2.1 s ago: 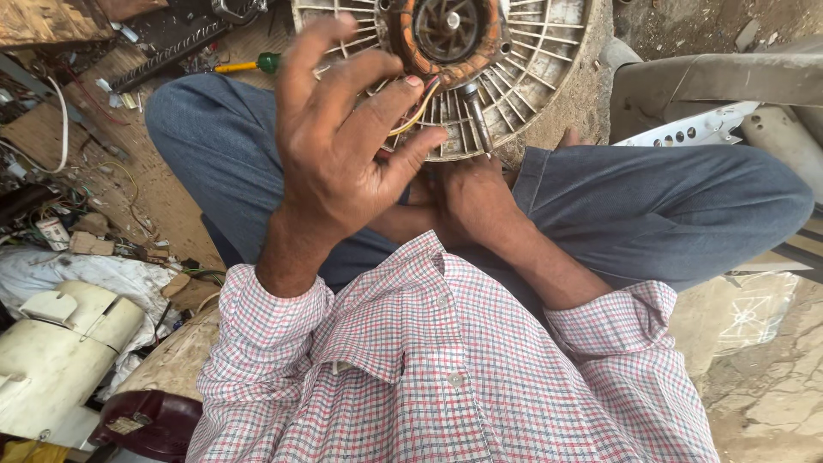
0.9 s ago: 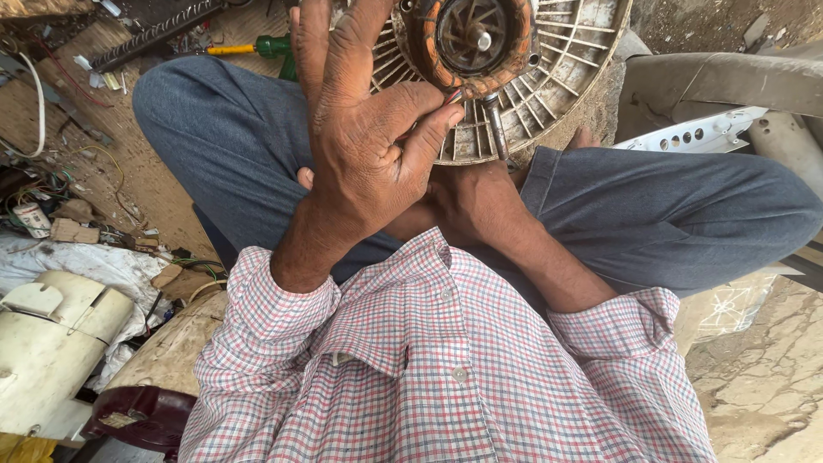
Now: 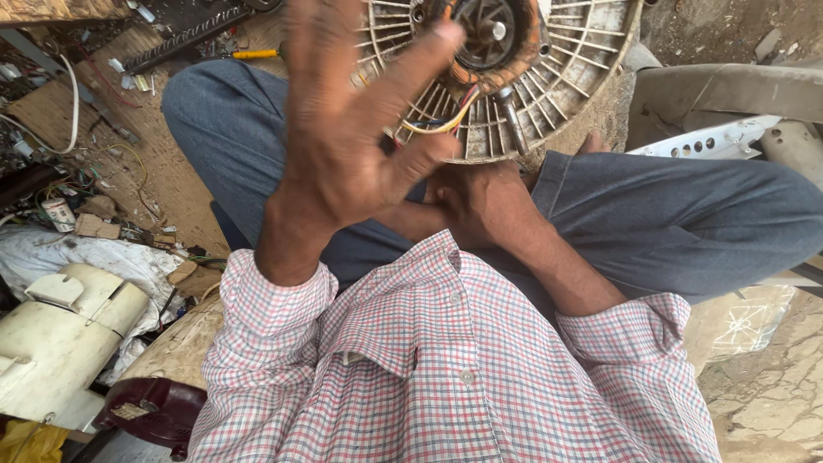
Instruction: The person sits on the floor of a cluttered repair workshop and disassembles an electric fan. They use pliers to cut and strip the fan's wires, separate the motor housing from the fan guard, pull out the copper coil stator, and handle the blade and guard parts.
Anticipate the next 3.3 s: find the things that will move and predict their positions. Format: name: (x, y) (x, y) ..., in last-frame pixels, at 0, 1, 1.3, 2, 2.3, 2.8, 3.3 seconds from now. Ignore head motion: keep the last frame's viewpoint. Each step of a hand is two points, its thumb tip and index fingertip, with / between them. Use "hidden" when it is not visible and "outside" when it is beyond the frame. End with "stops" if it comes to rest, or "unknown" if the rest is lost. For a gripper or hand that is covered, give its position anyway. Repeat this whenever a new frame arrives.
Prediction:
metal fan motor with copper coil and wires: (486, 36) (486, 36) (486, 36) (471, 54) (465, 59) (469, 50) (461, 40)
left hand: (449, 160)/(446, 56) (466, 151)/outside (485, 170)/outside (483, 104)/outside (477, 112)/(423, 11) (471, 97)/(426, 3) (463, 104)/(421, 2)
right hand: (444, 199)/(442, 193) (438, 206)/(438, 196) (454, 185)/(437, 175) (457, 285)/(439, 249) (473, 163)/(509, 136) (489, 139)/(504, 135) (483, 139)/(506, 128)

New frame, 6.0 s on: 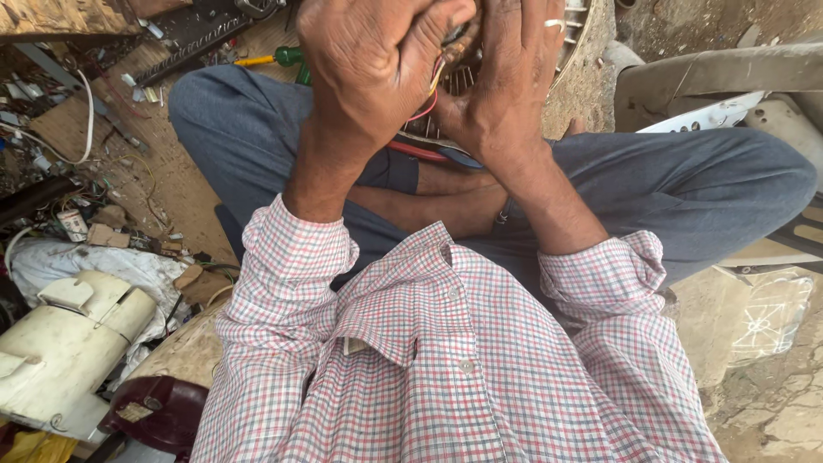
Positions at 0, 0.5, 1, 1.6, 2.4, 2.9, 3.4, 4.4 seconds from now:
metal fan motor with copper coil and wires: (457, 36) (462, 27) (463, 6) outside outside outside (512, 104) outside
right hand: (435, 67)/outside (443, 72)/outside (432, 45)/outside (435, 29)/outside (512, 82)/(562, 14) (587, 59)/(637, 8) (567, 77)/(575, 61) (589, 40)/(608, 28)

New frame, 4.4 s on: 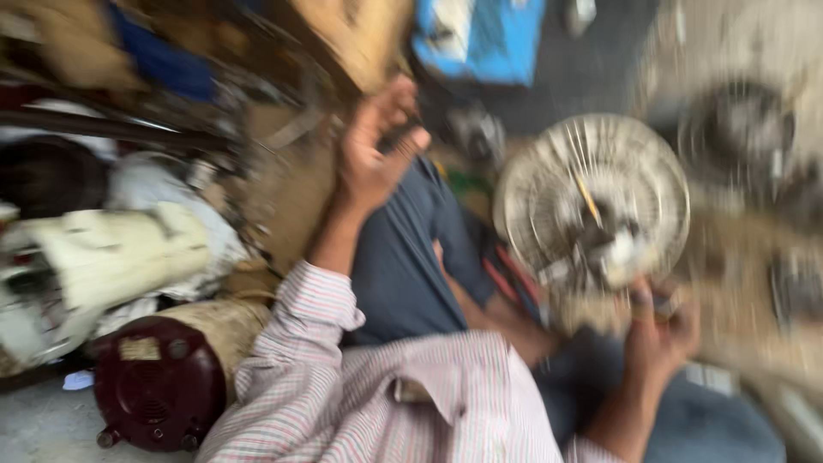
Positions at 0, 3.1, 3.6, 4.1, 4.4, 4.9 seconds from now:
right hand: (642, 287)/(655, 286) outside outside (734, 84)/(735, 64) (592, 307)/(586, 293) (578, 314)/(586, 310)

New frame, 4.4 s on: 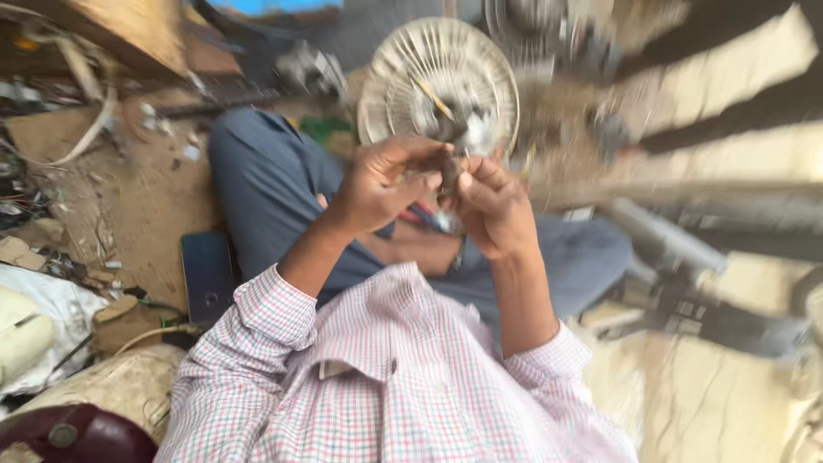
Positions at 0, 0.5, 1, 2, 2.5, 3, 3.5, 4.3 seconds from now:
metal fan motor with copper coil and wires: (468, 126) (468, 126) (462, 132) (454, 145) (451, 143) (442, 144) (447, 144) (464, 137)
left hand: (426, 169)/(437, 131) (439, 191)/(441, 167) (435, 124)/(442, 115) (420, 112)/(417, 108) (408, 132)/(403, 122) (406, 147)/(396, 139) (395, 128)/(383, 116) (417, 144)/(411, 134)
right hand: (464, 178)/(456, 170) (458, 193)/(462, 188) (448, 159)/(491, 86) (439, 161)/(465, 96) (433, 166)/(462, 92) (425, 175)/(448, 100) (427, 181)/(456, 100) (455, 193)/(496, 112)

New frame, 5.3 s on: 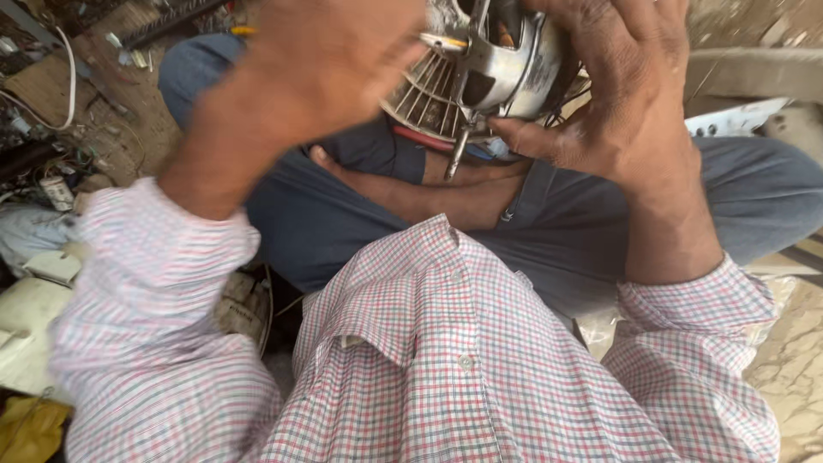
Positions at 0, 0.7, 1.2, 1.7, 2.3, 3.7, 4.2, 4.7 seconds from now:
metal fan motor with copper coil and wires: (517, 62) (520, 68) (507, 77) (508, 71) (499, 72) (497, 58) (487, 71) (477, 67)
small dark piece of sandpaper: hidden (376, 28) (359, 38) (376, 43) (397, 48) (404, 34) (397, 51) (335, 82)
left hand: (422, 53)/(416, 32) (384, 49)/(378, 25) (410, 47)/(399, 29) (416, 34)/(394, 28) (410, 68)/(411, 51) (430, 78)/(417, 69) (402, 78)/(395, 63) (377, 61)/(377, 61)
right hand: (517, 121)/(557, 15) (504, 133)/(557, 31) (500, 135)/(541, 35) (497, 129)/(539, 27) (491, 131)/(530, 24) (486, 133)/(524, 8) (464, 134)/(510, 16) (461, 132)/(493, 3)

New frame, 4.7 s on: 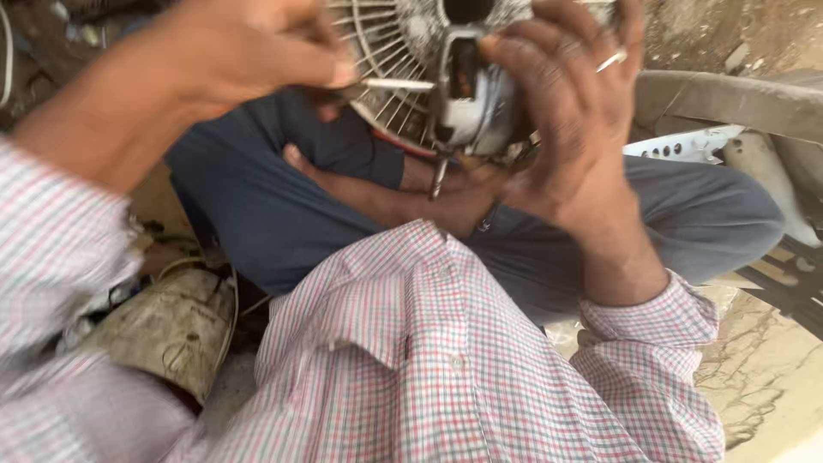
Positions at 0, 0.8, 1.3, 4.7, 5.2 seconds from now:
metal fan motor with copper coil and wires: (478, 95) (504, 94) (513, 99) (495, 114) (492, 104)
left hand: (380, 74)/(379, 72) (393, 124)/(370, 114) (408, 138)/(408, 115) unknown
right hand: (459, 151)/(498, 42) (493, 150)/(531, 47) (483, 166)/(533, 48) (496, 152)/(536, 107) (501, 146)/(544, 89)

